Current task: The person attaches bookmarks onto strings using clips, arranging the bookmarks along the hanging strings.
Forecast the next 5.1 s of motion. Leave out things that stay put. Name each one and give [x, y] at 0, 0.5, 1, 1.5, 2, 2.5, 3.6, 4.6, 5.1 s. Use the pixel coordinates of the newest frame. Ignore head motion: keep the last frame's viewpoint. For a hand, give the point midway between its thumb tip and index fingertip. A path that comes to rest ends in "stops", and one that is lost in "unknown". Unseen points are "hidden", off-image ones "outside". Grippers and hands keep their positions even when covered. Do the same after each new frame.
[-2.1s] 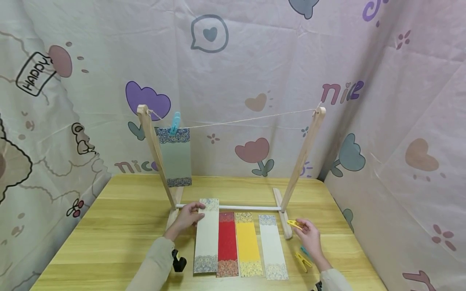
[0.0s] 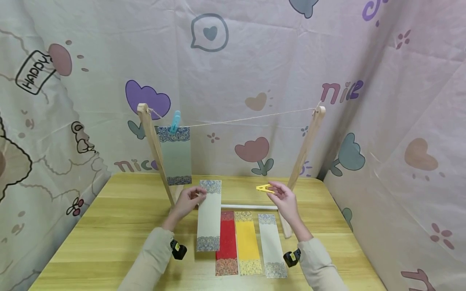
cream bookmark with patterned ends: [210, 216] [211, 210] [212, 205] [212, 202] [212, 198] [214, 194] [212, 184] [214, 174] [215, 170]
yellow clothespin: [265, 188] [260, 179] [252, 170] [247, 164] [243, 157] [238, 150] [231, 134] [230, 118] [228, 108]
left hand: [200, 196] [202, 191] [202, 186] [203, 183] [203, 180] [204, 176] [202, 165] [203, 156] [203, 151]
right hand: [265, 190] [260, 181] [251, 171] [247, 164] [243, 156] [238, 149] [231, 132] [230, 116] [228, 105]

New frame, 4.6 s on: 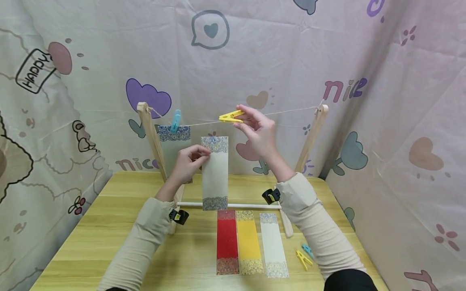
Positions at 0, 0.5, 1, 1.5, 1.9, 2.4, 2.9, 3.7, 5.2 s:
cream bookmark with patterned ends: [215, 174] [215, 170] [216, 164] [215, 161] [213, 162] [211, 163] [209, 163] [203, 162] [204, 160]
yellow clothespin: [231, 117] [229, 107] [225, 102] [218, 105] [219, 111] [215, 116] [212, 115] [211, 126] [209, 128]
left hand: [204, 155] [203, 150] [204, 145] [201, 142] [200, 143] [197, 144] [196, 144] [193, 144] [191, 148]
right hand: [231, 115] [229, 104] [225, 99] [218, 102] [217, 106] [213, 111] [213, 109] [207, 119] [218, 120]

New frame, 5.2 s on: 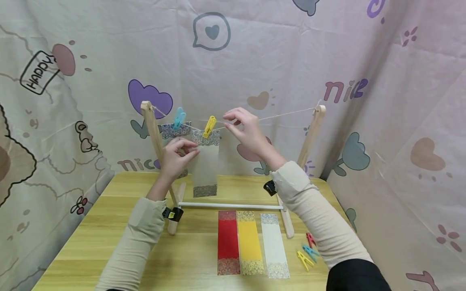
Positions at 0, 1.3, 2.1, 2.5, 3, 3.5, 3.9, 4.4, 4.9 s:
left hand: [192, 148] [197, 162] [203, 173] [207, 179] [207, 187] [210, 194] [211, 199] [214, 205] [216, 209]
right hand: [219, 121] [255, 137] [267, 158] [269, 170] [273, 185] [277, 199] [282, 208] [287, 218] [292, 228]

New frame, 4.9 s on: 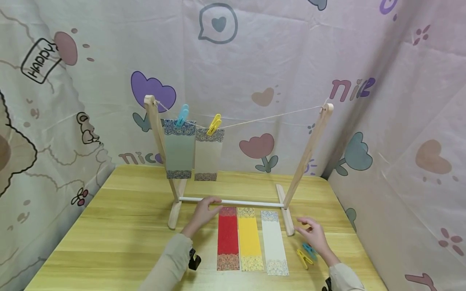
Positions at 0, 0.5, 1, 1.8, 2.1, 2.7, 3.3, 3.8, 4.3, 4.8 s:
left hand: [217, 206] [220, 213] [219, 221] unknown
right hand: [293, 227] [301, 232] [304, 236] stops

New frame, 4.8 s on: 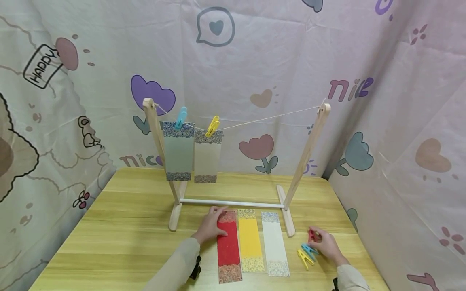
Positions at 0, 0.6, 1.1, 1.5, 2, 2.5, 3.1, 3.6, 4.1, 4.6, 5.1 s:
red bookmark with patterned ends: [229, 245] [227, 245] [226, 242] [226, 238] [227, 236] [227, 232] [227, 227] [230, 220] [232, 212] [234, 205] [235, 200]
red clothespin: [313, 235] [316, 232] [313, 226] [309, 220] [302, 217] [297, 212] [294, 202] [291, 194] [288, 183] [282, 173] [275, 162]
left hand: [224, 222] [220, 222] [218, 219] [218, 217] [218, 214] [219, 209] [220, 203] [223, 196] [224, 190] [225, 183] [226, 178]
right hand: [306, 239] [308, 234] [305, 228] [301, 224] [297, 221] [293, 214] [290, 204] [289, 194] [287, 184] [282, 173] [275, 161]

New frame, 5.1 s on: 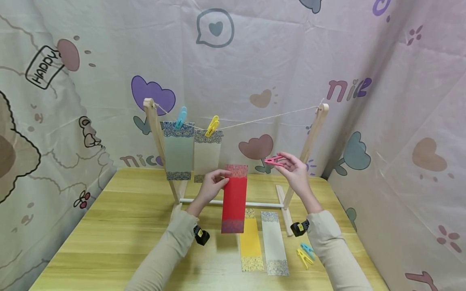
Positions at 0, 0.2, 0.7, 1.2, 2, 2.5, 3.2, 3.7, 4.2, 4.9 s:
red bookmark with patterned ends: [234, 199] [234, 197] [235, 193] [234, 189] [235, 183] [234, 180] [234, 175] [234, 173] [233, 169] [231, 164]
red clothespin: [275, 161] [271, 159] [266, 150] [260, 141] [254, 130] [248, 123] [244, 118] [244, 121] [242, 125] [241, 128]
left hand: [225, 177] [224, 175] [223, 171] [223, 167] [223, 161] [222, 158] [222, 153] [222, 151] [221, 149] [219, 147]
right hand: [274, 160] [271, 157] [266, 148] [262, 139] [254, 128] [248, 122] [245, 115] [244, 119] [244, 127] [241, 129]

